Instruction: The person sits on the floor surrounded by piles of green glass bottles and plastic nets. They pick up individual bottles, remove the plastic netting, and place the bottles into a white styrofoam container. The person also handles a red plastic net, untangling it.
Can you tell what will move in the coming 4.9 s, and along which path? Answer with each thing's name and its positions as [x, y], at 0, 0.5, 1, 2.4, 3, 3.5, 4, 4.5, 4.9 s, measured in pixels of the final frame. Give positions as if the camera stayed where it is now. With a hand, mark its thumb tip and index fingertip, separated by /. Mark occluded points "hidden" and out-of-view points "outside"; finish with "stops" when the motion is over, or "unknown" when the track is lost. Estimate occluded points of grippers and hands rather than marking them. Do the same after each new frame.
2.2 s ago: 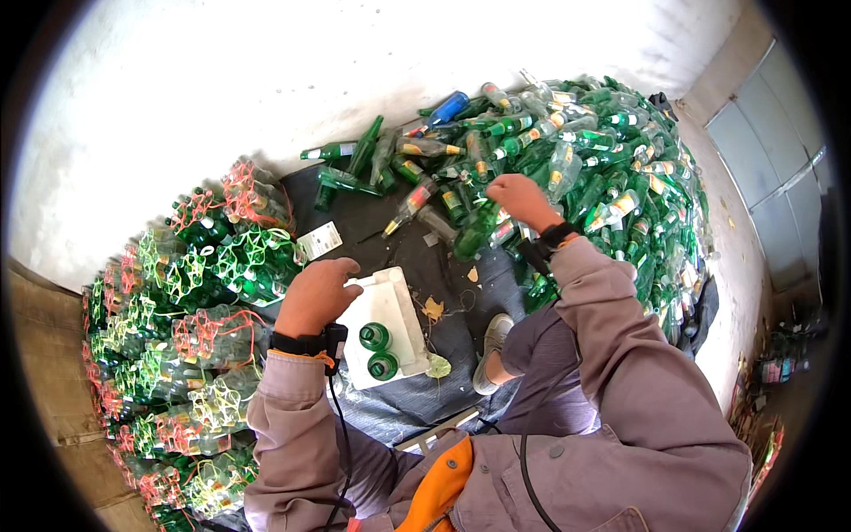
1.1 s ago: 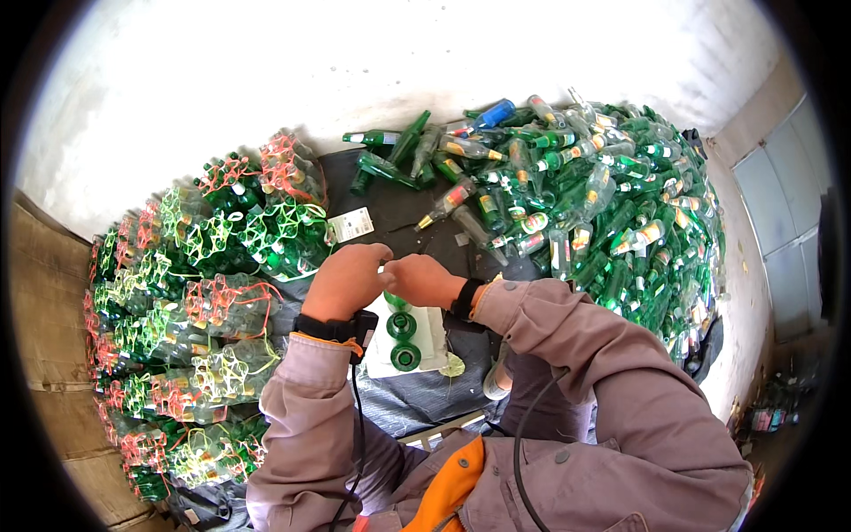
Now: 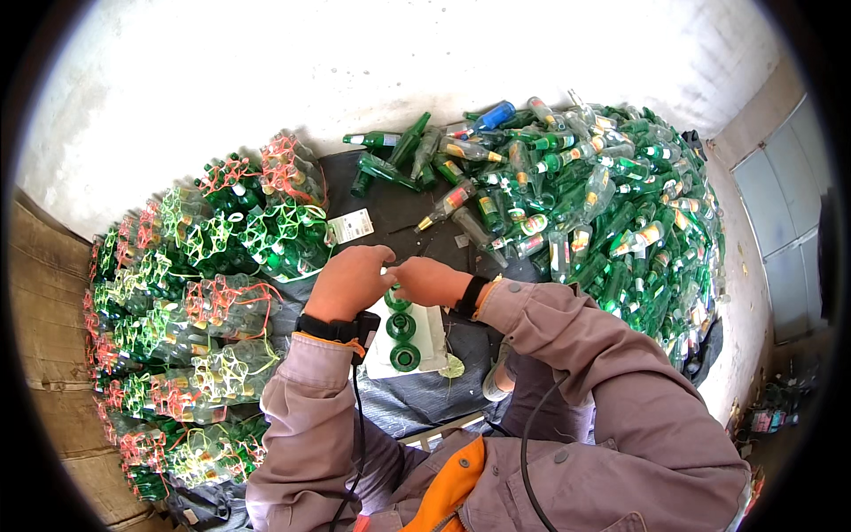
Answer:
left hand: [398, 274]/[387, 259] [396, 274]/[387, 260] [393, 277]/[387, 259] [399, 281]/[400, 262] [396, 282]/[396, 264] [399, 285]/[399, 265] [405, 286]/[406, 266] [402, 287]/[402, 267] [394, 276]/[392, 258]
right hand: [399, 298]/[393, 282] [396, 298]/[392, 284] [403, 296]/[394, 279] [590, 216]/[587, 214] [576, 280]/[570, 289] [556, 306]/[557, 304] [545, 312]/[544, 308] [563, 287]/[558, 299] [577, 279]/[573, 280]

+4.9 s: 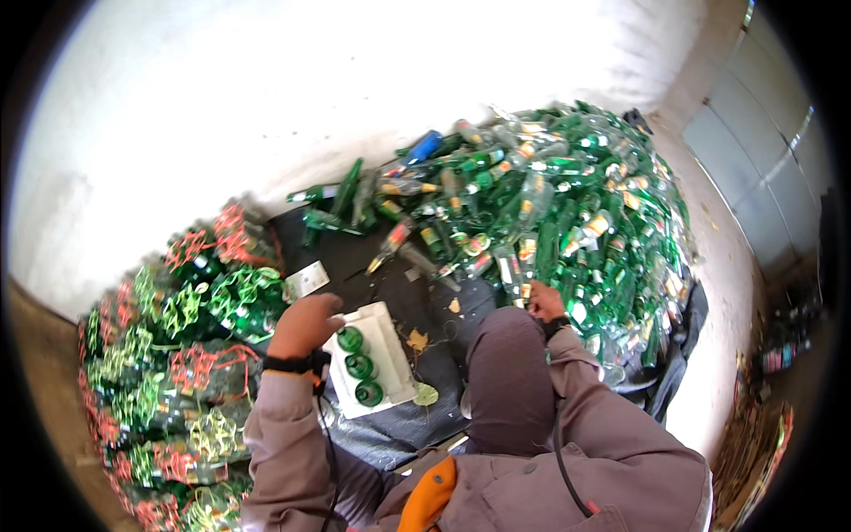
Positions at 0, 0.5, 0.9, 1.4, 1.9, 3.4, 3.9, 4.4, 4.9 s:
green glass bottle: hidden [433, 177] [378, 267] [364, 310] [353, 313] [345, 313] stops
left hand: [340, 321]/[336, 305] [332, 311]/[327, 293] [329, 315]/[324, 297] [329, 323]/[325, 306] [326, 324]/[322, 306] [324, 328]/[317, 309] [326, 338]/[323, 322] [345, 374]/[343, 356] [349, 380]/[349, 364]
right hand: [531, 286]/[529, 287] [466, 202]/[485, 210] [390, 264]/[403, 257] [358, 304]/[363, 294] [345, 304]/[349, 293] [346, 307]/[343, 294] [510, 233]/[512, 218] [579, 334]/[577, 334] [514, 409]/[516, 409]

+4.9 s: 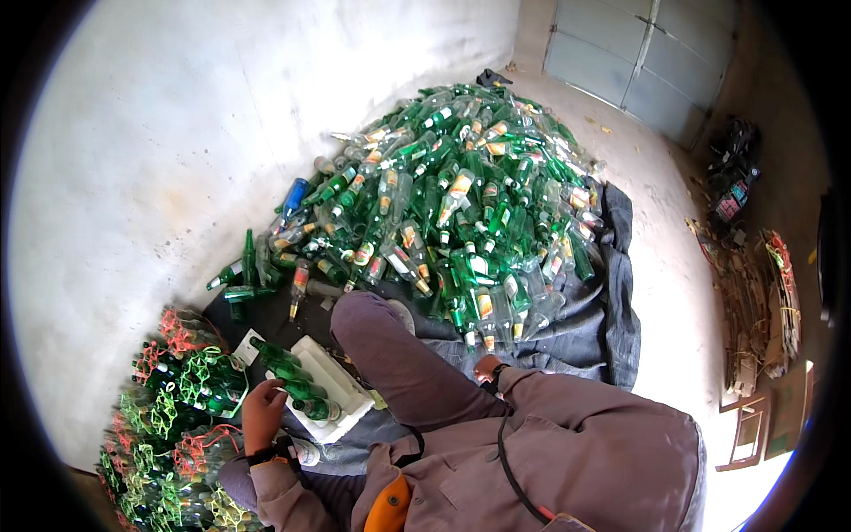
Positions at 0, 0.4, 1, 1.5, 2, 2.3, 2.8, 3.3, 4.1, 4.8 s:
green glass bottle: hidden hidden hidden hidden hidden [484, 278] [474, 271] [464, 222] [209, 360] [222, 382]
left hand: [283, 396]/[278, 384] [273, 383]/[272, 373] [252, 367]/[253, 364] [243, 362]/[244, 361] [260, 357]/[261, 356] [256, 359]/[257, 358] [248, 357]/[250, 356] [234, 359]/[236, 359] [247, 347]/[235, 318] [228, 363]/[216, 368]
right hand: [478, 378]/[480, 377] [464, 381]/[467, 387] [481, 365]/[486, 366] [506, 339]/[505, 329] [493, 319]/[494, 313] [484, 310]/[490, 307] [478, 294]/[482, 297] [468, 260]/[473, 263] [258, 355]/[250, 332] [244, 312]/[247, 310]

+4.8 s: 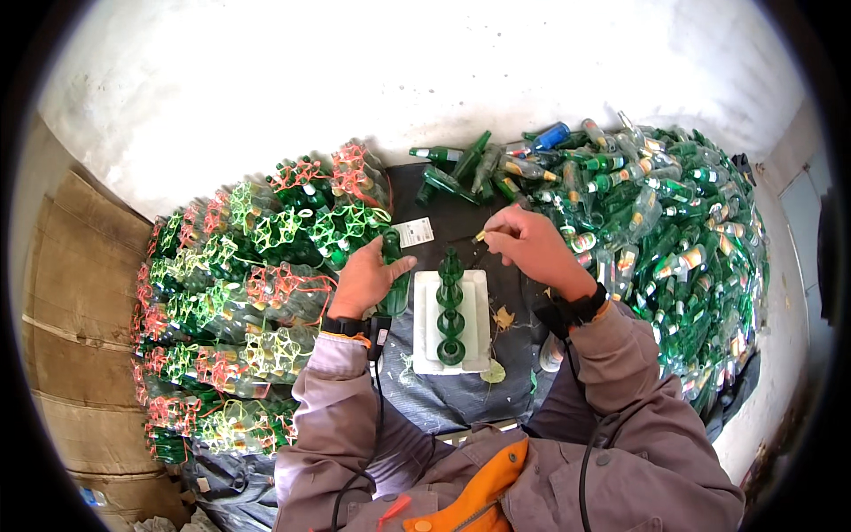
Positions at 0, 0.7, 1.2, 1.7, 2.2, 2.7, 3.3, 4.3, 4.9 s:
green glass bottle: [392, 277] [402, 312] [420, 339] [426, 340] [434, 339] [436, 339] [429, 342] stops
left hand: [414, 262]/[391, 252] [416, 305]/[404, 286] [430, 326]/[419, 313] [423, 334]/[415, 325] [422, 332]/[420, 332] [422, 336]/[420, 335] [420, 331]/[423, 304] [425, 231]/[427, 228] [402, 214]/[402, 214]
right hand: [489, 239]/[490, 236] [504, 245]/[504, 242] [501, 249]/[501, 246] [501, 254]/[503, 248] [496, 260]/[499, 252] [496, 263]/[498, 254] [494, 274]/[495, 261] [503, 247]/[503, 242] [396, 334]/[400, 347]

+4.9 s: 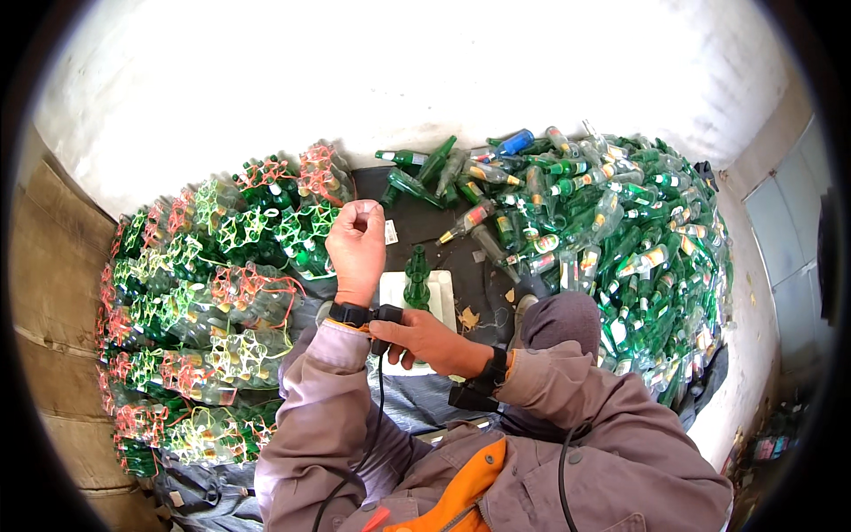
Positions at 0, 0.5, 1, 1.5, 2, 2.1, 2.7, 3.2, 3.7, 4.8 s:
left hand: [378, 207]/[378, 208] [393, 207]/[390, 203] [387, 207]/[386, 204] [394, 211]/[395, 210] [416, 217]/[416, 207] [427, 223]/[428, 211] [399, 199]/[404, 201] [395, 194]/[395, 190] [418, 239]/[415, 238] [367, 276]/[369, 263]
right hand: [374, 326]/[376, 340] [382, 323]/[374, 343] [404, 338]/[403, 342] [428, 329]/[419, 318] [396, 320]/[370, 311] [400, 320]/[374, 310] [383, 331]/[364, 324] [380, 325]/[357, 325] [485, 250]/[467, 255] [542, 414]/[545, 417]

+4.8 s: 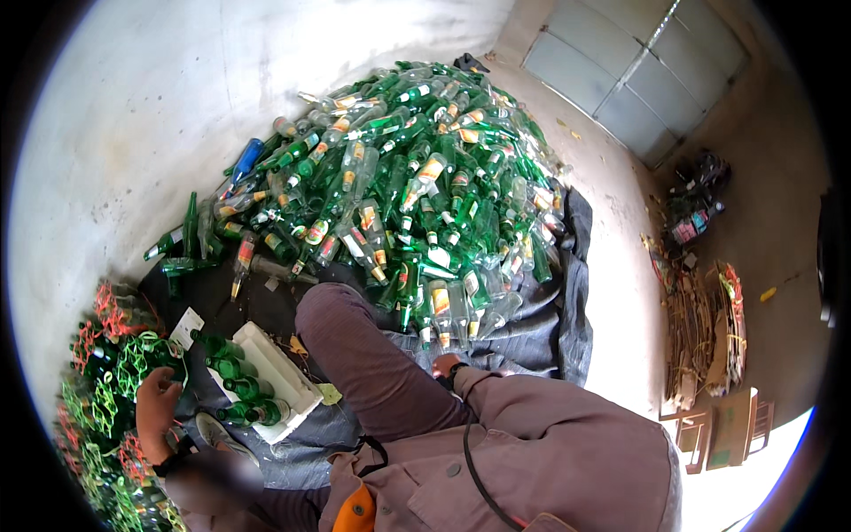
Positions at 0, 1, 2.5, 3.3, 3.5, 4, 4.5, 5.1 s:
green glass bottle with label: [406, 291] [405, 290] [411, 257] [132, 334] [120, 360] [154, 368] [174, 373] [202, 379]
left hand: [176, 390]/[171, 378] [183, 365]/[179, 356] [177, 354]/[171, 343] [182, 329]/[158, 297] [163, 340]/[144, 315] [141, 345]/[137, 350] [165, 360]/[155, 360] [196, 379]/[185, 372]
right hand: [432, 369]/[438, 370] [392, 342]/[395, 336] [420, 281]/[415, 280] [171, 314]/[172, 320] [144, 330]/[143, 333] [188, 265]/[190, 264] [192, 276]/[195, 274] [196, 288]/[199, 284]

